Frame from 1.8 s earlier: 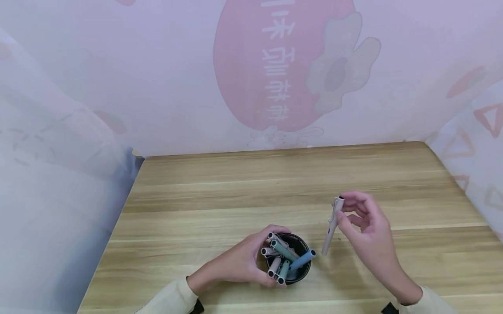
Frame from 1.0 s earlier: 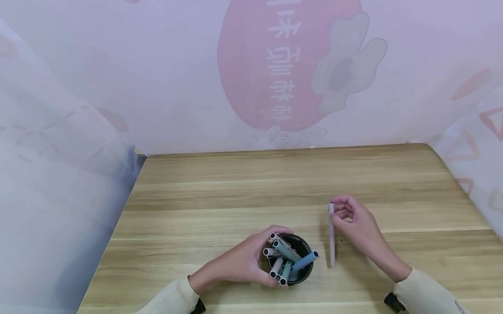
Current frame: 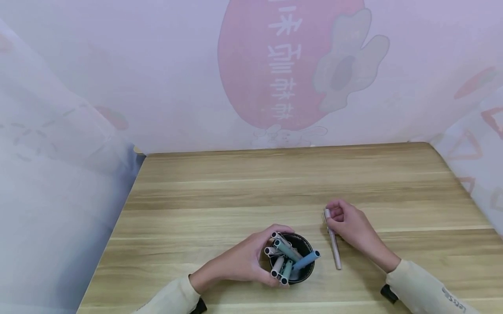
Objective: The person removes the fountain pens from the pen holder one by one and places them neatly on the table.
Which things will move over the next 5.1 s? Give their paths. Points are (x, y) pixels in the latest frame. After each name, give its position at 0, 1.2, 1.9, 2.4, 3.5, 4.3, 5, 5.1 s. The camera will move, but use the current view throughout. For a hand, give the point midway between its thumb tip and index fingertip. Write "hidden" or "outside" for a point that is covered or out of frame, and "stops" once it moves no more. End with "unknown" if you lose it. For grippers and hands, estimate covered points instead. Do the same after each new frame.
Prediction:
blue fountain pen: (303, 263) (303, 263) (303, 263) (303, 263) (307, 258) (319, 251) (347, 235) (348, 234)
right hand: (316, 215) (325, 212) (309, 233) (304, 249) (309, 254) (320, 239) (330, 223) (332, 219)

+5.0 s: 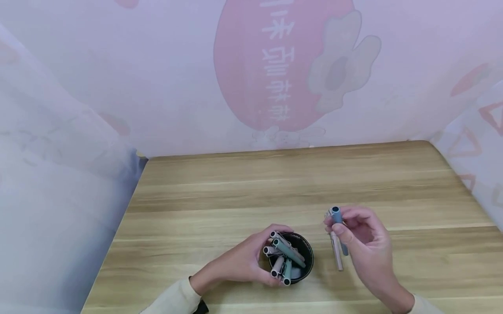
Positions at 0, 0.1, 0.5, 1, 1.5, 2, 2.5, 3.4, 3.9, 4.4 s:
blue fountain pen: (341, 232) (343, 232) (351, 227) (356, 227) (361, 234) (360, 236) (356, 239) (355, 238) (354, 239) (354, 246)
right hand: (326, 221) (328, 218) (335, 209) (338, 200) (340, 204) (340, 206) (339, 210) (337, 212) (337, 212) (344, 207)

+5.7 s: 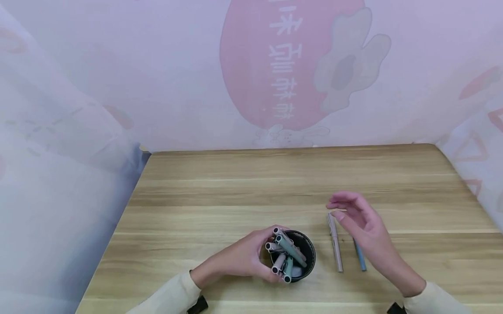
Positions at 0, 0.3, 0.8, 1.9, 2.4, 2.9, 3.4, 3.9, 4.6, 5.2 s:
pale pink fountain pen: (288, 241) (288, 241) (288, 241) (282, 236) (284, 238) (295, 239) (299, 238) (304, 237) (312, 230) (324, 225)
right hand: (325, 204) (309, 210) (289, 217) (268, 232) (269, 234) (278, 228) (285, 229) (292, 224) (305, 213) (321, 202)

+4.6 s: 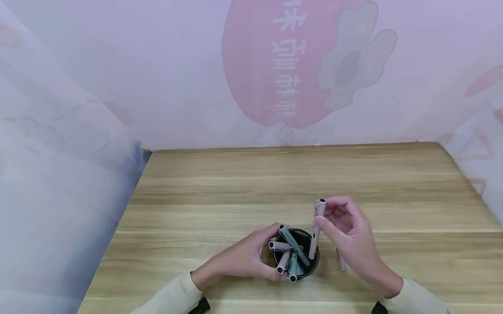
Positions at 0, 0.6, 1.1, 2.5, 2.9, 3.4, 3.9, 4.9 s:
pale pink fountain pen: (316, 229) (328, 224) (348, 228) (375, 237) (381, 237) (380, 238) (381, 238) (384, 240)
right hand: (309, 212) (325, 201) (343, 200) (359, 209) stops

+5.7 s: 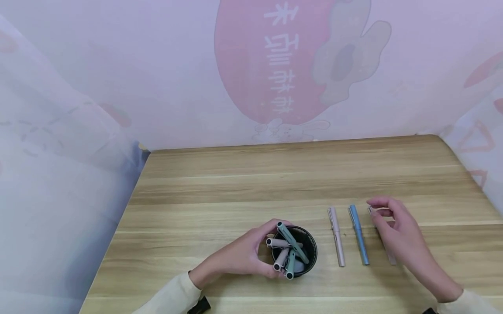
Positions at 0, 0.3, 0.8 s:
right hand: (358, 205) (343, 210) (315, 224)

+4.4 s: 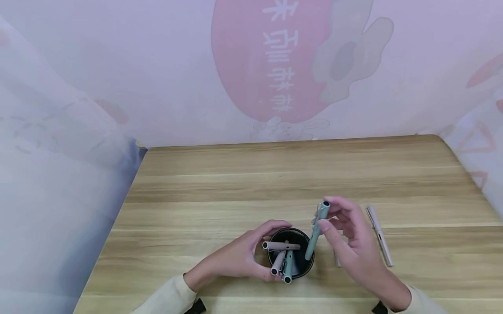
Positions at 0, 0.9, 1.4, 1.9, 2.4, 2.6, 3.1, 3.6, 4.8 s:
mint green fountain pen: (316, 231) (352, 223) (369, 221) (386, 221) (399, 227) (401, 229) (401, 232) stops
right hand: (312, 210) (348, 197) (362, 193) (377, 195) (385, 198) (385, 199) stops

